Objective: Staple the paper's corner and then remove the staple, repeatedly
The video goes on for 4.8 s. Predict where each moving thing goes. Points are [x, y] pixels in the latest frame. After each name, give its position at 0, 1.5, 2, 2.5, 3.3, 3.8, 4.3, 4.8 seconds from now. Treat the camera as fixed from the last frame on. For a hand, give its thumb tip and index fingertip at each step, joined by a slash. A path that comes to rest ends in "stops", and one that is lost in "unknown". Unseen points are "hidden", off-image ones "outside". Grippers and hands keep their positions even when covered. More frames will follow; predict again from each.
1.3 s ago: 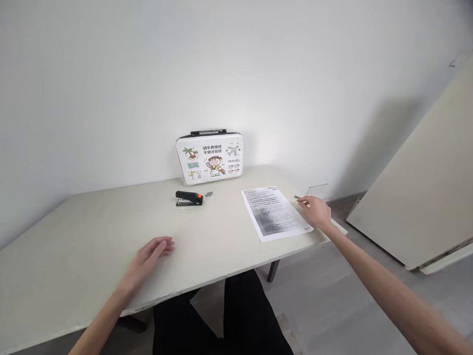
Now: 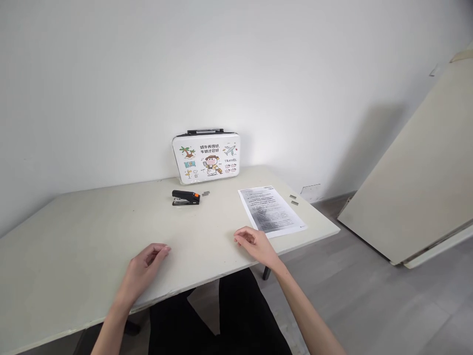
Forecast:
printed paper sheets: [271, 210] [248, 207] [226, 211] [205, 248] [171, 254] [169, 260] stops
left hand: [170, 249]/[169, 255] [164, 251]/[167, 256] [164, 252]/[168, 257] [159, 249]/[162, 247] [143, 250]/[144, 241] [139, 237]/[133, 226] [144, 239]/[138, 227] [134, 237]/[133, 228]
right hand: [237, 238]/[235, 240] [238, 211]/[241, 202] [212, 215]/[219, 207] [181, 253]/[198, 235] [152, 253]/[165, 242] [206, 216]/[205, 222] [221, 206]/[223, 216] [221, 206]/[224, 216]

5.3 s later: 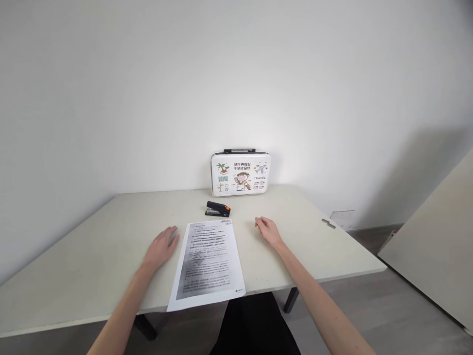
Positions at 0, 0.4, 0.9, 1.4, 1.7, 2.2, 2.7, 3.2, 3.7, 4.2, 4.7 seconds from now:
black and orange stapler: [217, 209] [217, 209] [217, 209] [224, 211] [250, 215] [273, 243] [274, 243] [274, 242] [274, 241] stops
left hand: [177, 236]/[177, 229] [175, 238]/[178, 231] [175, 239]/[180, 233] [176, 240]/[180, 236] [187, 245]/[181, 236] [183, 240]/[180, 234] [183, 237]/[181, 232] [243, 243]/[243, 238] [262, 247]/[258, 245] [242, 244]/[239, 237] [218, 208]/[216, 202]
right hand: [256, 217]/[257, 228] [255, 220]/[257, 230] [240, 218]/[241, 219] [228, 214]/[230, 210] [254, 219]/[256, 216] [279, 246]/[276, 240] [287, 234]/[279, 237] [286, 233]/[279, 237] [288, 231]/[279, 237] [288, 232]/[281, 238] [288, 230]/[279, 234]

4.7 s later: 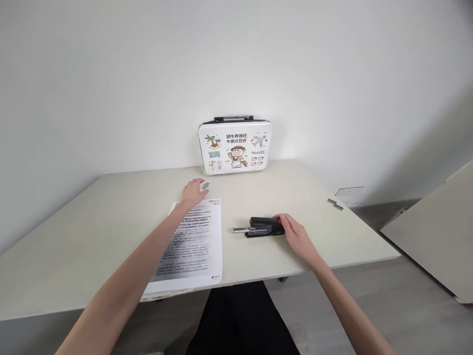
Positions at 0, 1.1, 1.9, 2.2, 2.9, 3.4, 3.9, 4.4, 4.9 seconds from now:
strip of staples: [205, 186] [199, 199] [233, 229] [241, 226] [245, 224] [245, 225] stops
strip of staples: [207, 183] [206, 198] stops
left hand: [207, 190]/[205, 182] [204, 199]/[201, 201] [233, 227]/[222, 237] [244, 225]/[232, 234] [246, 225]/[238, 232] [244, 226]/[239, 231] [243, 227]/[242, 228] [247, 232]/[244, 232] [247, 230]/[243, 233]

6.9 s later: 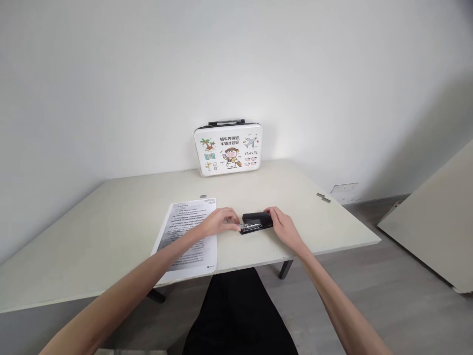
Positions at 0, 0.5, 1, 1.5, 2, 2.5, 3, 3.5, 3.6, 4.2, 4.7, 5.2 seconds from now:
printed paper sheets: [187, 238] [187, 238] [185, 240] [189, 277] [209, 285] [211, 281] [215, 286] stops
left hand: [244, 231]/[240, 227] [248, 232]/[244, 221] [193, 208]/[191, 204] [210, 223]/[204, 219] [222, 225]/[216, 224] [234, 251]/[240, 239] [242, 252]/[250, 239] stops
right hand: [272, 210]/[264, 215] [272, 210]/[263, 215] [259, 224]/[259, 219] [259, 227]/[260, 221] [258, 227]/[260, 222] [259, 209]/[258, 216] [237, 206]/[241, 213] stops

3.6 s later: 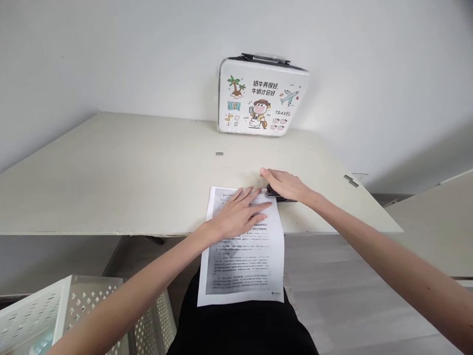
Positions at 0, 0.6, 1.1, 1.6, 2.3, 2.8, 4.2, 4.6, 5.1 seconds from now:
printed paper sheets: [242, 245] [244, 245] [243, 244] [244, 244] [241, 251] [228, 240] [269, 194] [279, 181] [311, 170]
black and orange stapler: [281, 194] [280, 195] [282, 194] [280, 194] [283, 191] [281, 194] [317, 184] [317, 183] [319, 180]
left hand: [266, 217]/[273, 206] [267, 216]/[273, 206] [266, 217]/[273, 206] [267, 216]/[273, 205] [263, 216]/[270, 205] [247, 206]/[255, 198] [247, 199]/[249, 191] [259, 206]/[259, 188] [295, 189]/[292, 179]
right hand: [262, 169]/[261, 179] [260, 171]/[262, 183] [265, 167]/[261, 179] [263, 170]/[261, 181] [256, 177]/[254, 177] [281, 199]/[283, 189] [323, 189]/[316, 187] [324, 188]/[316, 186] [325, 186]/[321, 184]

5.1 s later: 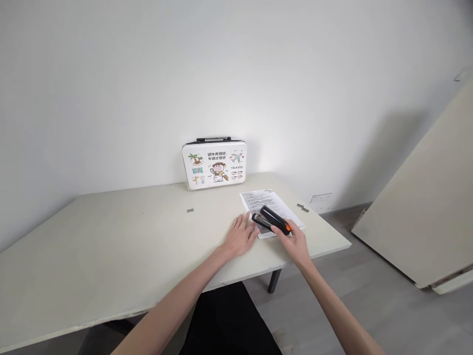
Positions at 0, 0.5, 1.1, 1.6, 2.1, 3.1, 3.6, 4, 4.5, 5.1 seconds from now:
black and orange stapler: [272, 221] [271, 222] [217, 248] [214, 250] [214, 248] [196, 273] [203, 260] [188, 239] [174, 221] [170, 220]
strip of staples: hidden hidden hidden hidden hidden [181, 270] [161, 273] [144, 276] [146, 276] hidden
left hand: [259, 232]/[258, 222] [257, 244]/[258, 230] [174, 249]/[177, 248] [175, 251]/[178, 249] [168, 250]/[174, 248] [174, 259]/[181, 250] [171, 276]/[174, 255] [148, 262]/[153, 253] [140, 265]/[145, 258] [171, 254]/[182, 247]
right hand: [275, 226]/[277, 223] [273, 228]/[276, 223] [218, 252]/[221, 243] [230, 237]/[225, 239] [230, 238]/[224, 240] [216, 278]/[197, 283] [216, 266]/[213, 257] [193, 241]/[198, 234] [181, 224]/[181, 216] [177, 266]/[172, 264]

